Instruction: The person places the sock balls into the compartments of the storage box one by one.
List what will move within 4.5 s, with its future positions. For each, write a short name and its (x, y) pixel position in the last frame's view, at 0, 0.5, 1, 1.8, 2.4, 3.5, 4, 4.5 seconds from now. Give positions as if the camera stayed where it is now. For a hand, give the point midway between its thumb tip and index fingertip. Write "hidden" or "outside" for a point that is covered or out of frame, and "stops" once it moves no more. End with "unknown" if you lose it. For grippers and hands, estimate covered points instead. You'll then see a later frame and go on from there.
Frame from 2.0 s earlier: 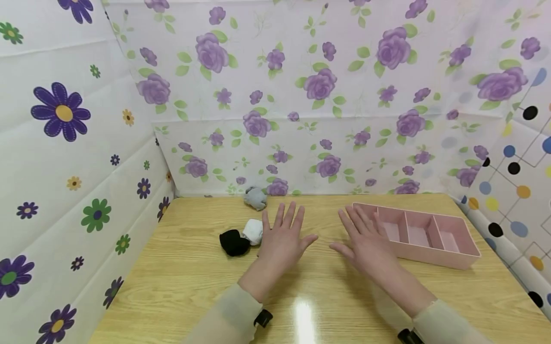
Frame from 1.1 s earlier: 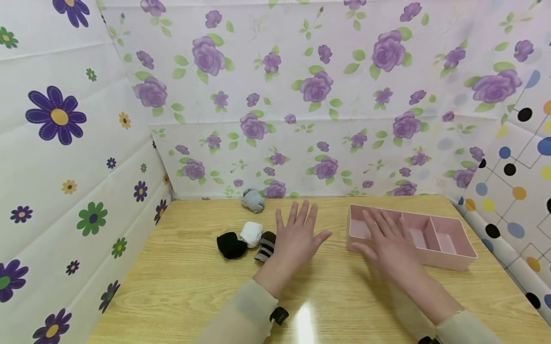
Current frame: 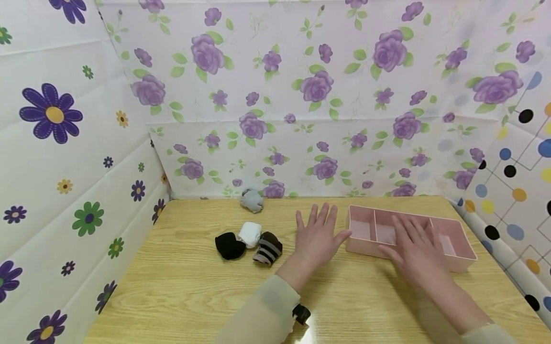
pink compartment storage box: (408, 237) (408, 237) (408, 237) (408, 237) (406, 237) (381, 233) (365, 229) (351, 227)
right hand: (380, 229) (392, 233) (407, 236) (417, 238) (415, 237) (390, 233) (375, 231) (360, 228)

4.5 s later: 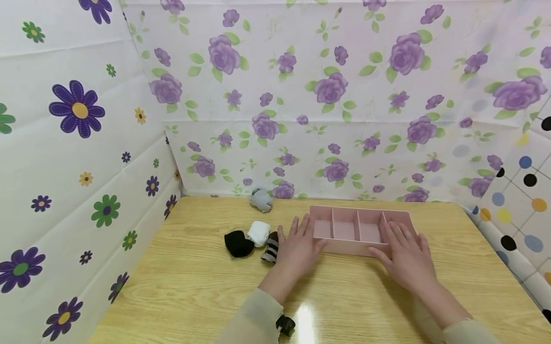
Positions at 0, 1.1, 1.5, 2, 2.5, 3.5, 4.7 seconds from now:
pink compartment storage box: (361, 230) (336, 227) stops
left hand: (315, 225) (293, 221) unknown
right hand: (371, 232) (351, 226) (365, 218) stops

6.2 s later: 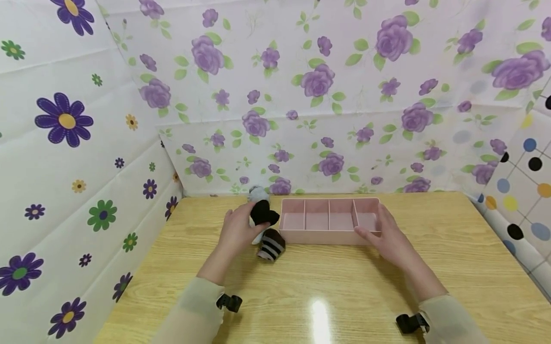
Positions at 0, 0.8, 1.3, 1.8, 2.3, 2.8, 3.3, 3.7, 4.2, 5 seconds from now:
black sock ball: (263, 213) (290, 208) (291, 211) (293, 214) (294, 220) stops
left hand: (263, 212) (288, 208) (289, 209) (290, 210) (289, 210) (276, 196) (265, 188) (258, 189) (256, 194) (257, 197)

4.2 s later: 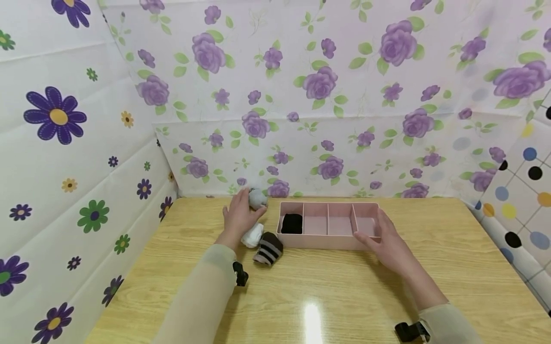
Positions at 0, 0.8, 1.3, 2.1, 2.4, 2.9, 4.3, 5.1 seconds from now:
gray sock ball: (257, 199) (259, 199) (258, 199) (256, 200) (255, 199) (253, 197) (291, 199) (309, 207)
left hand: (254, 196) (255, 199) (255, 198) (252, 201) (250, 199) (248, 198) (286, 199) (303, 207)

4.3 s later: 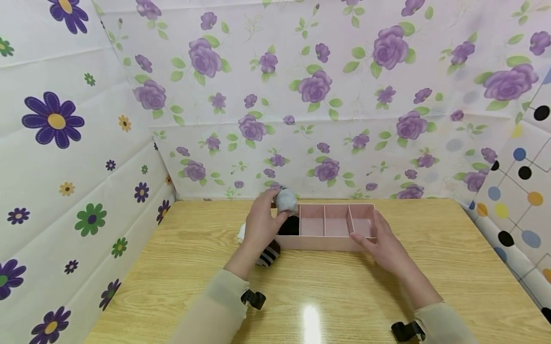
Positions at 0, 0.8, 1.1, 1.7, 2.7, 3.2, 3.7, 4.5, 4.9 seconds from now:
gray sock ball: (287, 201) (305, 208) (308, 213) (310, 217) (312, 226) stops
left hand: (282, 201) (299, 209) (303, 212) (305, 216) (304, 213) (287, 209) (267, 211) (247, 217) (247, 225)

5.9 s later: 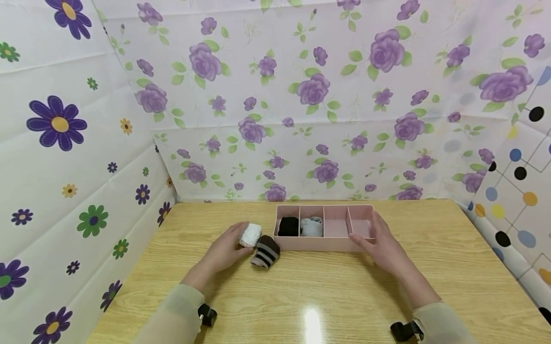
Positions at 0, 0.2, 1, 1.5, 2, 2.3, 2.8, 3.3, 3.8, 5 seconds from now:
white sock ball: (251, 235) (250, 235) (250, 235) (250, 230) (254, 224) (255, 221) (260, 219) (270, 216) (283, 211) (318, 213)
left hand: (248, 233) (248, 233) (248, 233) (248, 229) (251, 223) (253, 221) (257, 218) (266, 215) (279, 209) (312, 211)

